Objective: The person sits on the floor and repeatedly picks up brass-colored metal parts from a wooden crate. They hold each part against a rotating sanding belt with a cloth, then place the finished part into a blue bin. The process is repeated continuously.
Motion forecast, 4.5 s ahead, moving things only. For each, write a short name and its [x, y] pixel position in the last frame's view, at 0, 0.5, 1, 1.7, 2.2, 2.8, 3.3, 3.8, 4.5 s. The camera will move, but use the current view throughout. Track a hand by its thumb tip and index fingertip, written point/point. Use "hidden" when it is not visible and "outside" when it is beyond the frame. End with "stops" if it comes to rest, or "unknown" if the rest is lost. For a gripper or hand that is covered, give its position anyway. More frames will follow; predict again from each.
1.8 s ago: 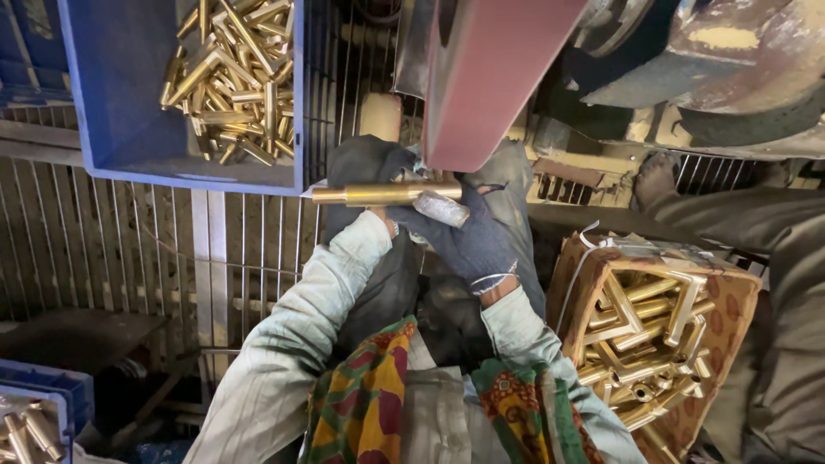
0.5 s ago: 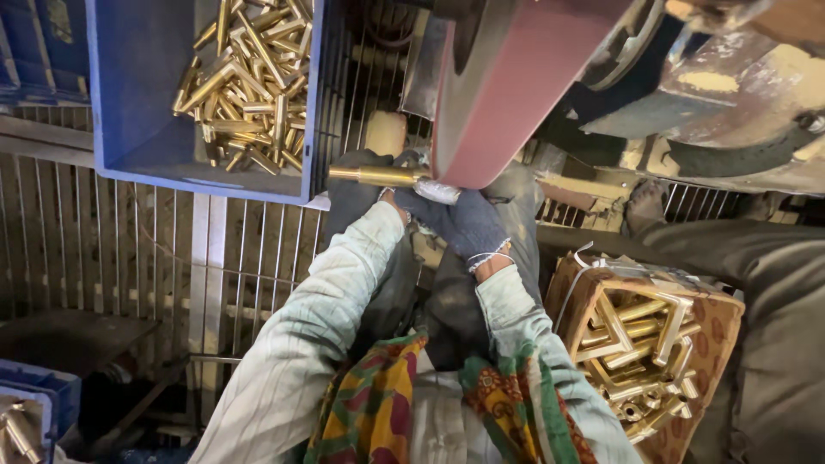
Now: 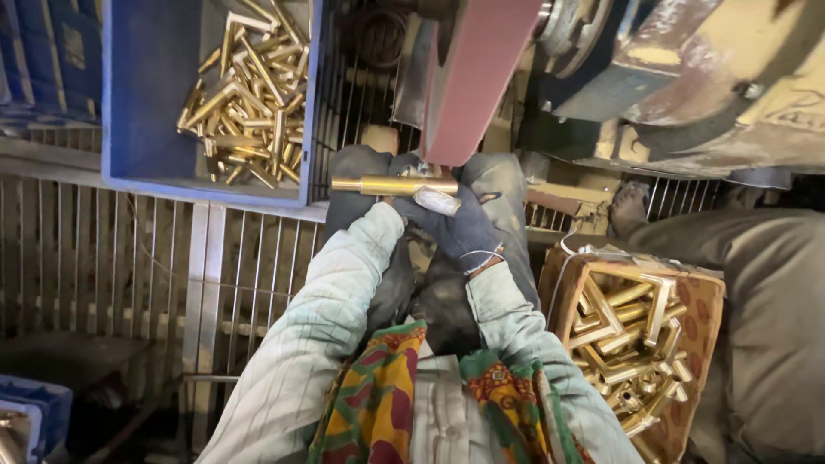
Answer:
L-shaped brass handle: [400, 186] [444, 301] [449, 297] [529, 346] hidden hidden [431, 267] [461, 217] [477, 185]
white patterned cloth rag: [415, 170] [414, 253] [415, 259] [305, 212] [374, 211] [351, 198] [371, 284] [406, 236] [416, 206]
left hand: [453, 164]/[468, 172] [409, 212]/[431, 213] [414, 228]/[430, 218] [314, 203]/[292, 190] [374, 215]/[356, 195] [362, 204]/[351, 190] [357, 238]/[386, 234] [416, 220]/[425, 192] [423, 189]/[430, 193]
right hand: [416, 198]/[407, 181] [459, 323]/[444, 284] [454, 323]/[449, 281] [576, 295]/[561, 284] [460, 239]/[449, 232] [459, 238]/[461, 223] [440, 275]/[450, 259] [460, 234]/[471, 222] [471, 192]/[469, 192]

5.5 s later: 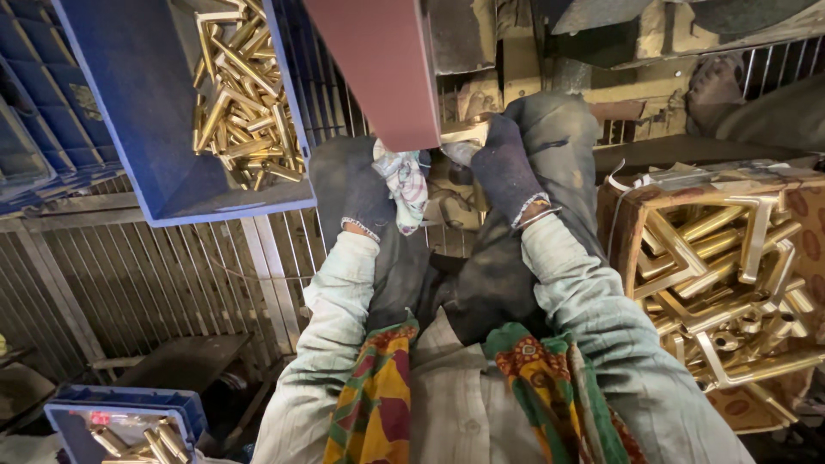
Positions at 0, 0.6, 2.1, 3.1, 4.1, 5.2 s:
L-shaped brass handle: [462, 134] [438, 142] [421, 166] [421, 153] [444, 178] [420, 162]
white patterned cloth rag: [405, 184] [380, 188] [384, 216] [385, 190] [395, 171] [378, 199]
left hand: [396, 155]/[403, 145] [372, 160]/[372, 131] [371, 191]/[373, 177] [360, 157]/[368, 153] [381, 120]/[390, 120] [361, 162]/[366, 151]
right hand: [448, 148]/[452, 134] [421, 152]/[433, 140] [421, 176]/[422, 169] [419, 162]/[420, 155] [408, 172]/[406, 157] [424, 190]/[430, 159]

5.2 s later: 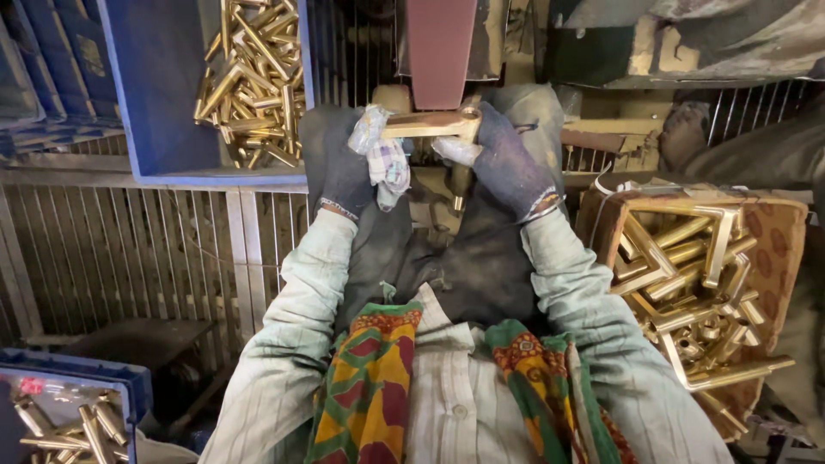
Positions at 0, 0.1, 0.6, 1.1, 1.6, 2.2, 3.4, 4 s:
L-shaped brass handle: [436, 125] [434, 124] [440, 125] [442, 128] [480, 132] [486, 127] [476, 118] [474, 123]
white patterned cloth rag: [387, 162] [388, 163] [397, 164] [396, 164] [430, 163] [434, 165] [423, 162] [416, 165]
left hand: [378, 121]/[383, 114] [380, 116]/[386, 113] [385, 123]/[391, 113] [391, 106]/[402, 112] [437, 138]/[441, 120] [422, 145]/[429, 132] [406, 136]/[408, 123] [402, 132]/[409, 129]
right hand: [439, 144]/[448, 119] [438, 141]/[440, 124] [438, 122]/[436, 117] [445, 141]/[452, 125] [486, 149]/[501, 133] [483, 135]/[491, 123] [483, 123]/[485, 108] [469, 132]/[472, 117]

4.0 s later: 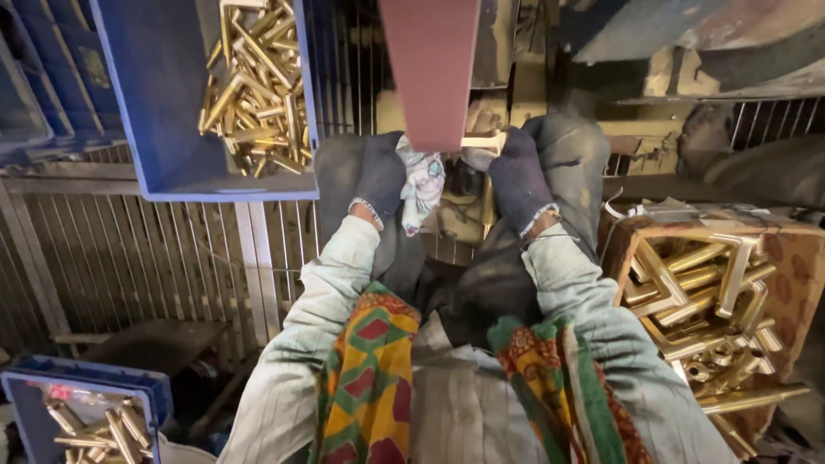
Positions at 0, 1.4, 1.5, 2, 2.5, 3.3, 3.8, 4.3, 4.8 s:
L-shaped brass handle: [480, 143] [473, 148] [472, 151] [468, 149] [454, 165] [443, 254] [444, 242] [199, 136] [229, 147]
white patterned cloth rag: [420, 183] [405, 184] [405, 186] [399, 187] [395, 190] [390, 281] [395, 274] [235, 198] [257, 169]
left hand: [405, 151]/[413, 146] [391, 160]/[393, 137] [390, 155]/[392, 136] [388, 152]/[388, 135] [390, 169]/[391, 144] [396, 264]/[395, 227] [381, 239]/[391, 229] [164, 176]/[186, 165] [202, 137]/[208, 150]
right hand: [474, 156]/[478, 140] [448, 148]/[451, 139] [444, 150]/[447, 141] [438, 149]/[438, 142] [435, 155]/[439, 145] [458, 253]/[470, 226] [451, 249]/[467, 219] [445, 228]/[463, 202] [451, 219]/[467, 193]

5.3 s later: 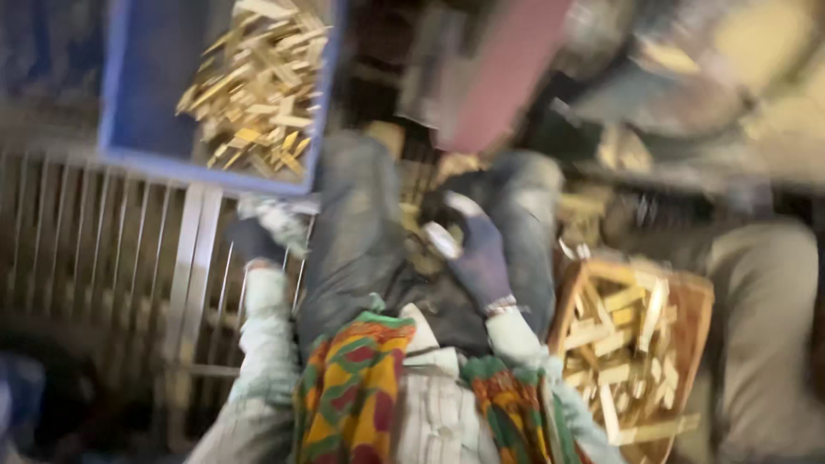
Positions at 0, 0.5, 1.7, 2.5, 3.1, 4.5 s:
L-shaped brass handle: hidden hidden hidden [589, 445] [489, 377] [453, 275]
white patterned cloth rag: [280, 224] [301, 154] [396, 232] [400, 232] [433, 296] [323, 166]
left hand: [249, 187]/[258, 191] [316, 156]/[295, 140] [409, 224]/[408, 212] [413, 222]/[412, 214] [419, 277]/[414, 296] [326, 158]/[321, 147]
right hand: [430, 230]/[449, 200] [530, 267]/[551, 255] [545, 425]/[557, 430] [624, 455]/[614, 452] [633, 339]/[620, 347] [460, 274]/[453, 244]

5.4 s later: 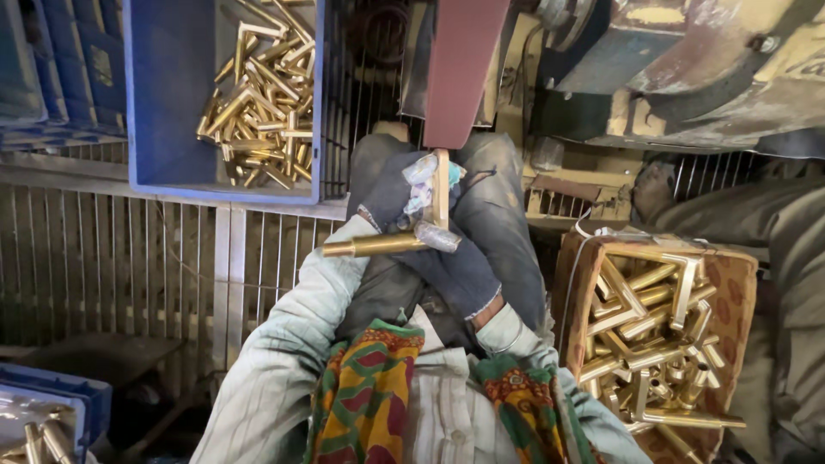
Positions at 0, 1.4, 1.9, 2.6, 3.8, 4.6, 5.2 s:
L-shaped brass handle: [425, 232] [399, 179] [384, 168] [386, 157] [448, 294] [464, 219] [476, 169]
white patterned cloth rag: [423, 191] [408, 173] hidden hidden [421, 253] [403, 231] [423, 198]
left hand: [430, 160]/[444, 168] [430, 157]/[448, 154] [414, 155]/[435, 148] [431, 132]/[450, 127] [431, 228]/[428, 205] [410, 211]/[407, 180] [429, 172]/[433, 168]
right hand: [423, 235]/[414, 220] [411, 182]/[412, 169] [401, 173]/[413, 156] [418, 152]/[413, 144] [443, 332]/[463, 272] [467, 245]/[485, 223] [475, 181]/[469, 176]

